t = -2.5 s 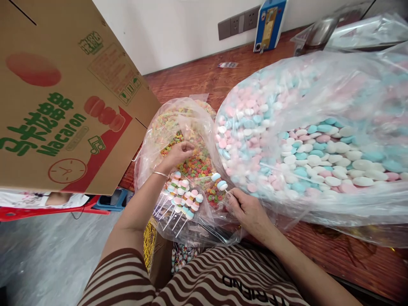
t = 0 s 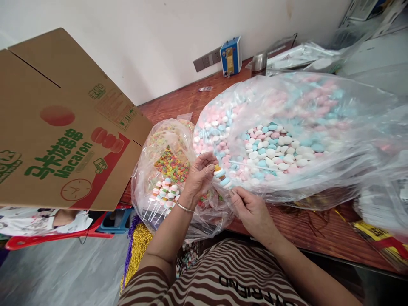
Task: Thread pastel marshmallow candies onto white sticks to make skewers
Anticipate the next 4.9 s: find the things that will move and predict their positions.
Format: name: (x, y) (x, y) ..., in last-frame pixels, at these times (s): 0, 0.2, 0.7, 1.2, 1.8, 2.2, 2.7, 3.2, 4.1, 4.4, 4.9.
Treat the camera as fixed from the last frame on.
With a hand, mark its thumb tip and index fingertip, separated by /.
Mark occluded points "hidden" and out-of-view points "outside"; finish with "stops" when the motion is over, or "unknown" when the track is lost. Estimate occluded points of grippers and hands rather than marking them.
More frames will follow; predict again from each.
blue and white marshmallow skewer: (222, 178) (228, 178) (245, 177) (273, 174) (338, 163) (334, 162) (333, 166) (340, 161) (295, 186) (298, 187) (286, 184)
orange gummy candy: (217, 167) (221, 168) hidden hidden (297, 159) (294, 161) (291, 162) (291, 156) (267, 171) (266, 172) (258, 173)
pale blue and white marshmallow: hidden hidden hidden hidden hidden hidden (293, 130) (312, 130) (282, 164) (287, 167) (277, 167)
left hand: (215, 166)/(210, 156) (221, 166)/(224, 161) (235, 160)/(235, 167) (255, 160)/(258, 170) (260, 145)/(260, 144) (277, 134)/(276, 134) (268, 142)/(276, 140) (285, 139)/(278, 136) (266, 168)/(262, 158) (267, 170)/(264, 162) (257, 159)/(257, 158)
right hand: (230, 194)/(237, 207) (235, 194)/(237, 206) (242, 188)/(237, 179) (253, 188)/(249, 183) (306, 185)/(305, 200) (305, 185)/(302, 199) (302, 187)/(301, 200) (304, 185)/(300, 196) (282, 199)/(288, 215) (278, 199)/(280, 213) (269, 202)/(267, 211)

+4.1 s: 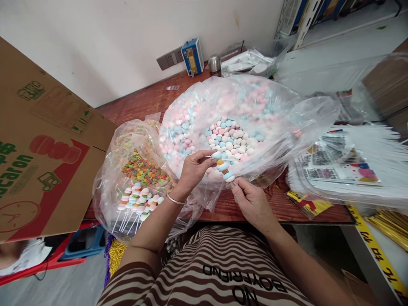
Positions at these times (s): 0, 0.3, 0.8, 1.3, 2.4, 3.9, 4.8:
blue and white marshmallow skewer: (226, 172) (224, 172) (217, 172) (219, 178) (209, 192) (155, 204) (156, 211)
orange gummy candy: (221, 162) (220, 163) (213, 165) (216, 171) hidden hidden hidden
pale blue and white marshmallow: (217, 156) (218, 157) (211, 159) (214, 165) (202, 181) hidden (161, 202)
clear printed candy wrapper: hidden hidden hidden hidden hidden (327, 154) (251, 205)
left hand: (218, 160)/(217, 152) (219, 162)/(218, 155) (208, 153)/(211, 153) (212, 158)/(216, 165) (192, 186)/(201, 183) (166, 202)/(166, 193) (288, 272)/(288, 208)
right hand: (232, 184)/(237, 197) (229, 185)/(232, 197) (224, 188)/(223, 197) (224, 193)/(221, 198) (210, 208)/(210, 211) (354, 169)/(355, 159) (284, 200)/(275, 196)

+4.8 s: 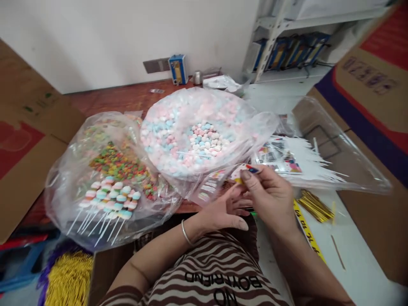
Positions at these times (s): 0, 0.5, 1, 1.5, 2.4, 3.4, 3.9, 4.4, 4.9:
clear printed candy wrapper: (223, 180) (158, 198) (149, 202) (141, 203) (133, 209) (131, 208) (73, 249) (63, 254) (118, 207)
blue and pink marshmallow skewer: hidden hidden hidden hidden hidden hidden hidden (108, 199) (146, 203)
left hand: (247, 227)/(249, 187) (169, 192)/(170, 193) (150, 194)/(150, 200) (136, 194)/(139, 206) (135, 199)/(140, 201) (130, 201)/(139, 208) (68, 238)/(77, 246) (60, 242)/(69, 249) (114, 198)/(117, 212)
right hand: (245, 172)/(240, 172) (174, 194)/(178, 199) (158, 197)/(168, 204) (142, 206)/(147, 199) (134, 214)/(133, 215) (133, 215)/(129, 207) (115, 219)/(112, 223) (107, 205)/(104, 202) (164, 206)/(160, 211)

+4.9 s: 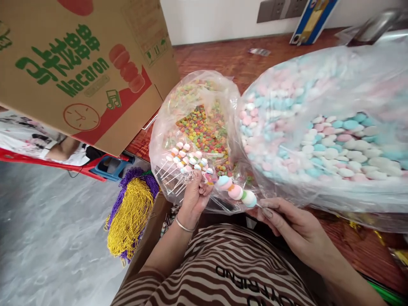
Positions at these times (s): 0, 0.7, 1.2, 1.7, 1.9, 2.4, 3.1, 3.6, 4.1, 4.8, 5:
clear printed candy wrapper: (200, 176) (218, 179) (221, 180) (229, 183) (235, 184) (240, 190) (243, 188) (241, 184) (244, 183) (253, 189) (254, 192)
blue and pink marshmallow skewer: (237, 192) (259, 200) (263, 202) (274, 202) (295, 186) (268, 169) (267, 168) (272, 169) (291, 192) (279, 174) (278, 172)
left hand: (199, 165)/(198, 180) (224, 175)/(218, 185) (232, 180)/(219, 182) (237, 178)/(227, 182) (244, 181)/(230, 185) (258, 192)/(245, 190) (251, 182)/(234, 181) (239, 170)/(233, 184) (240, 171)/(233, 180) (258, 182)/(247, 188) (264, 188)/(250, 188)
right hand: (266, 212)/(256, 213) (295, 223)/(283, 222) (304, 231)/(294, 223) (308, 228)/(298, 226) (291, 216)/(290, 222) (265, 197)/(264, 206) (262, 195)/(261, 201) (277, 197)/(269, 202) (301, 219)/(290, 224) (277, 201)/(270, 205) (281, 197)/(269, 199)

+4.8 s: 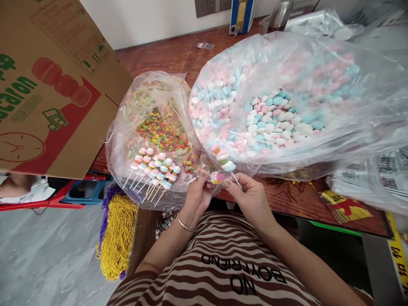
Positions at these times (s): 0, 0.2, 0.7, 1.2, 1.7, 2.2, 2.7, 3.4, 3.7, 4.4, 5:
clear printed candy wrapper: (207, 177) (206, 179) (207, 177) (199, 173) (199, 173) (204, 169) (203, 168) (204, 168) (205, 168) (200, 157) (192, 162)
blue and pink marshmallow skewer: (222, 158) (221, 156) (224, 158) (231, 182) (233, 188) (225, 186) (221, 182) (219, 178) (216, 176) (213, 172) (204, 175)
left hand: (207, 170)/(205, 177) (211, 174)/(206, 177) (208, 169)/(209, 177) (197, 164)/(200, 174) (204, 170)/(199, 171) (212, 165)/(206, 161) (205, 156)/(209, 159) (206, 157)/(214, 165) (206, 156)/(212, 167) (208, 158)/(216, 165) (186, 144)/(190, 149)
right hand: (223, 182)/(222, 186) (224, 178)/(221, 182) (227, 177)/(231, 190) (251, 201)/(246, 212) (261, 205)/(253, 194) (253, 204)/(249, 204) (241, 200)/(233, 208) (236, 193)/(233, 205) (229, 193)/(230, 187) (225, 186)/(223, 194) (222, 195)/(217, 189)

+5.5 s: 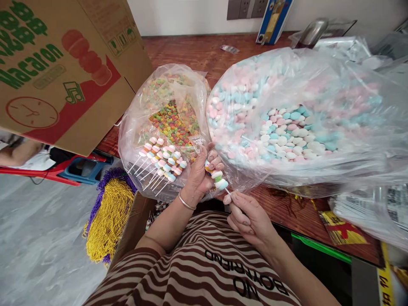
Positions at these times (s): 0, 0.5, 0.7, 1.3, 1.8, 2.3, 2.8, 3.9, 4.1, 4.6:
clear printed candy wrapper: (204, 154) (202, 152) (204, 150) (201, 152) (207, 156) (205, 152) (211, 151) (211, 150) (211, 152) (220, 152)
blue and pink marshmallow skewer: (217, 175) (216, 175) (216, 174) (218, 171) (219, 171) (214, 171) (221, 166) (220, 170) (221, 169) (226, 168)
left hand: (205, 142)/(212, 146) (202, 143)/(210, 148) (207, 144)/(214, 147) (204, 147)/(212, 153) (210, 149)/(218, 151) (206, 139)/(209, 147) (221, 148)/(221, 151) (221, 140)/(218, 152) (216, 143)/(218, 153) (227, 151)/(230, 155)
right hand: (231, 194)/(222, 205) (228, 195)/(219, 206) (229, 195)/(220, 194) (232, 191)/(229, 194) (231, 191)/(228, 185) (228, 200)/(216, 198) (236, 192)/(225, 187) (234, 195)/(230, 184) (234, 192)/(233, 182) (235, 185)/(230, 194)

